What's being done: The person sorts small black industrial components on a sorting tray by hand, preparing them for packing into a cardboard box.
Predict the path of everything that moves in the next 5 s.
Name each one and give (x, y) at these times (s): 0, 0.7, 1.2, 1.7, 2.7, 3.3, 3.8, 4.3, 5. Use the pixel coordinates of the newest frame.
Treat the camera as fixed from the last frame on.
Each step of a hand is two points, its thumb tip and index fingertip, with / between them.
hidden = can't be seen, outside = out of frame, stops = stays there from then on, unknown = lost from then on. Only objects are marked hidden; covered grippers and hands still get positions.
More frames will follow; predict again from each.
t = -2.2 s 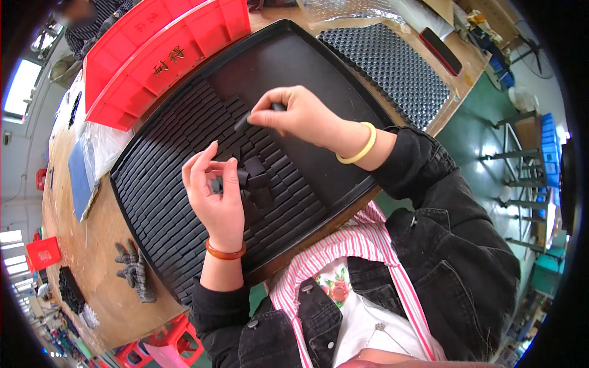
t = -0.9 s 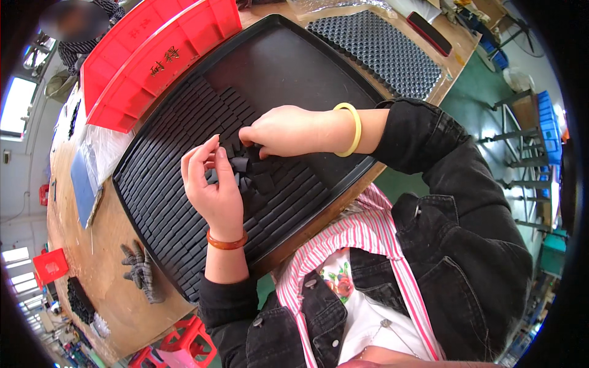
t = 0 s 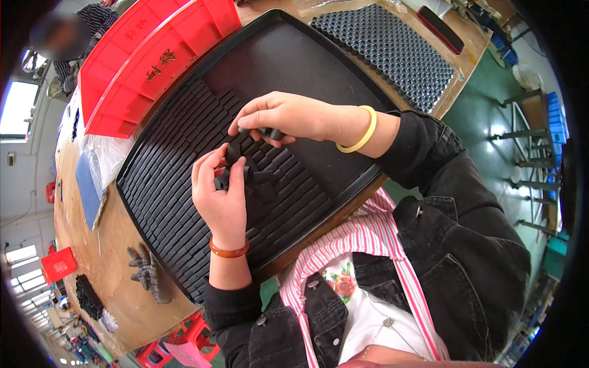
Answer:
small black tube: (234, 153) (238, 159) (232, 157) (217, 87) hidden hidden hidden hidden hidden
handful of small black parts: (271, 132) (259, 128) (259, 139) hidden hidden (268, 142) (285, 131) (285, 135) (257, 131)
left hand: (239, 160)/(226, 148) (243, 163)/(234, 159) (240, 161)/(228, 152) (233, 160)/(224, 149) (211, 164)/(207, 152) (249, 168)/(249, 145) (245, 164)/(233, 154) stops
right hand: (241, 130)/(236, 136) (239, 150)/(240, 138) (244, 159)/(247, 149) (216, 83)/(224, 83) (269, 182)/(275, 163) (264, 171)/(272, 157) (270, 138)/(261, 137) (249, 131)/(248, 139) (234, 161)/(245, 143)

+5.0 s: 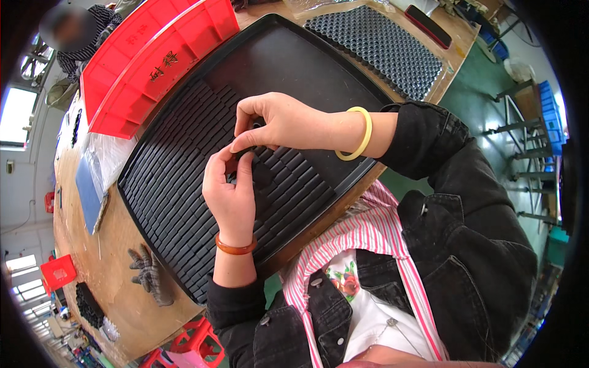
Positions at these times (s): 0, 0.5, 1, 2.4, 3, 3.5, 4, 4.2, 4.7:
small black tube: (239, 152) (234, 148) (221, 78) hidden hidden hidden hidden hidden hidden
small black tube: hidden hidden hidden hidden (227, 145) (234, 146) (232, 147) (229, 134) (225, 94)
handful of small black parts: (260, 122) hidden hidden hidden (271, 125) (255, 120) (257, 128) (259, 116) (264, 92)
left hand: (246, 154)/(238, 147) (241, 153)/(229, 140) (235, 152)/(218, 138) (223, 153)/(213, 141) (235, 150)/(225, 139) (237, 153)/(231, 140) (239, 152)/(229, 136) (233, 154)/(221, 136) (220, 155)/(213, 138)
right hand: (237, 150)/(247, 135) (240, 152)/(244, 139) (219, 73)/(228, 75) (242, 150)/(253, 143) (254, 124)/(244, 122) (236, 137)/(236, 132) (240, 148)/(244, 137) (238, 132)/(244, 129) (228, 90)/(236, 92)

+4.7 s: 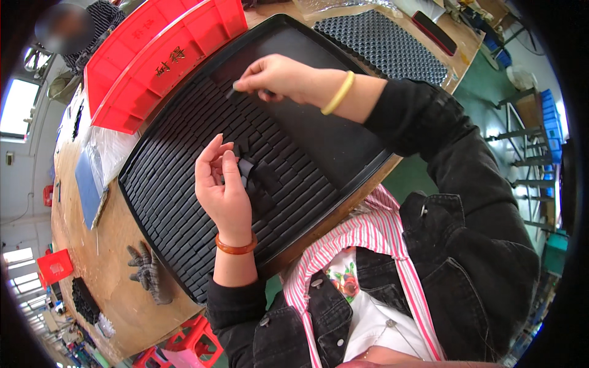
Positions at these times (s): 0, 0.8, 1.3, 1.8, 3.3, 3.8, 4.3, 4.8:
handful of small black parts: (270, 93) hidden hidden hidden (264, 117) (256, 120) hidden hidden
left hand: (225, 154)/(218, 138) (230, 153)/(226, 140) (229, 153)/(227, 143) (222, 152)/(221, 143) (238, 151)/(229, 138) (241, 152)/(233, 142) (240, 152)/(230, 138) (230, 154)/(214, 140)
right hand: (234, 90)/(242, 92) (223, 77)/(232, 76) (223, 69)/(223, 68) (252, 153)/(246, 137) (247, 111)/(242, 116) (235, 143)/(240, 129) (242, 147)/(247, 137) (226, 134)/(231, 131)

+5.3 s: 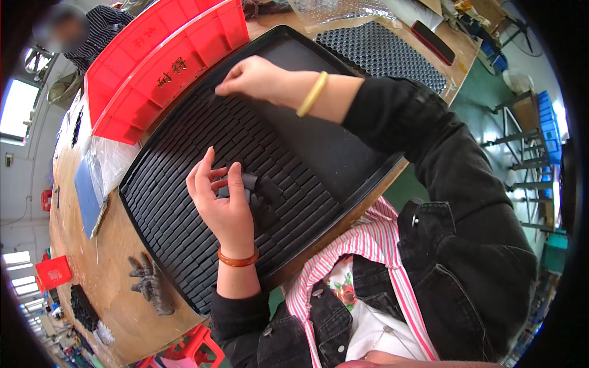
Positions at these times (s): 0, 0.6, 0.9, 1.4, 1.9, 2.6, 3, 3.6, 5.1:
left hand: (238, 164)/(214, 149) (234, 164)/(218, 150) (210, 168)/(194, 156) (219, 166)/(213, 155) (240, 167)/(228, 152) (242, 164)/(230, 152) (242, 165)/(234, 155) (242, 164)/(231, 149) (208, 169)/(195, 156)
right hand: (219, 93)/(227, 92) (223, 74)/(233, 70) (244, 149)/(247, 135) (255, 173)/(268, 167) (239, 147)/(245, 144) (255, 144)/(248, 143) (239, 151)/(235, 144) (241, 163)/(247, 151) (261, 182)/(258, 159)

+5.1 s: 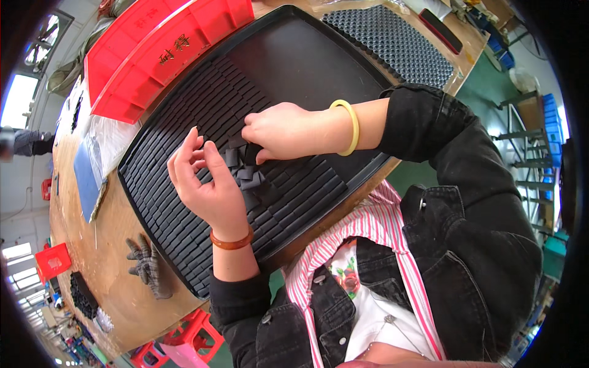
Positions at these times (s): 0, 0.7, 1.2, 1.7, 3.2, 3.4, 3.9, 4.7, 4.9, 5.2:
left hand: (208, 145)/(195, 131) (237, 141)/(223, 127) (240, 142)/(232, 130) (240, 141)/(230, 130) (247, 145)/(239, 128) (247, 145)/(241, 130) (243, 143)/(239, 130) (263, 178)/(220, 144) (277, 175)/(241, 134) (254, 154)/(243, 138)
right hand: (262, 160)/(260, 138) (263, 112)/(246, 109) (243, 121)/(244, 111) (239, 137)/(248, 128) (218, 60)/(218, 56) (225, 68)/(224, 65) (224, 71)/(221, 69) (334, 129)/(328, 106) (335, 121)/(333, 99) (323, 121)/(329, 112)

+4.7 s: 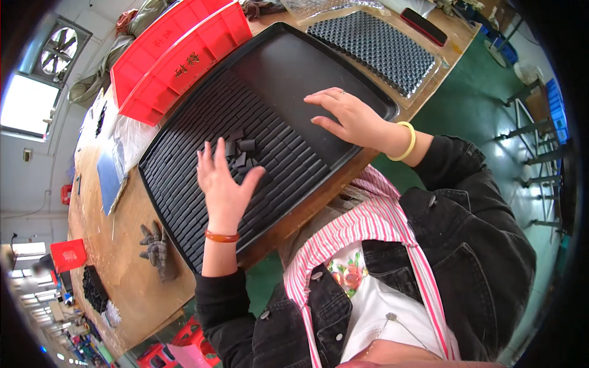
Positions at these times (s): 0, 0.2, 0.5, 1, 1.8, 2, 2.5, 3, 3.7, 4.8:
left hand: (258, 167)/(222, 138) (272, 168)/(240, 131) (252, 149)/(243, 136) (241, 147)/(233, 140) (205, 144)/(200, 152) (189, 137)/(192, 149) (242, 140)/(239, 145) (247, 139)/(240, 138) (168, 70)/(151, 55) (170, 82)/(164, 82)
right hand: (315, 121)/(309, 102) (317, 115)/(313, 96) (308, 117)/(314, 109) (308, 121)/(314, 119) (313, 147)/(321, 142) (316, 146)/(321, 142) (318, 143)/(320, 140) stops

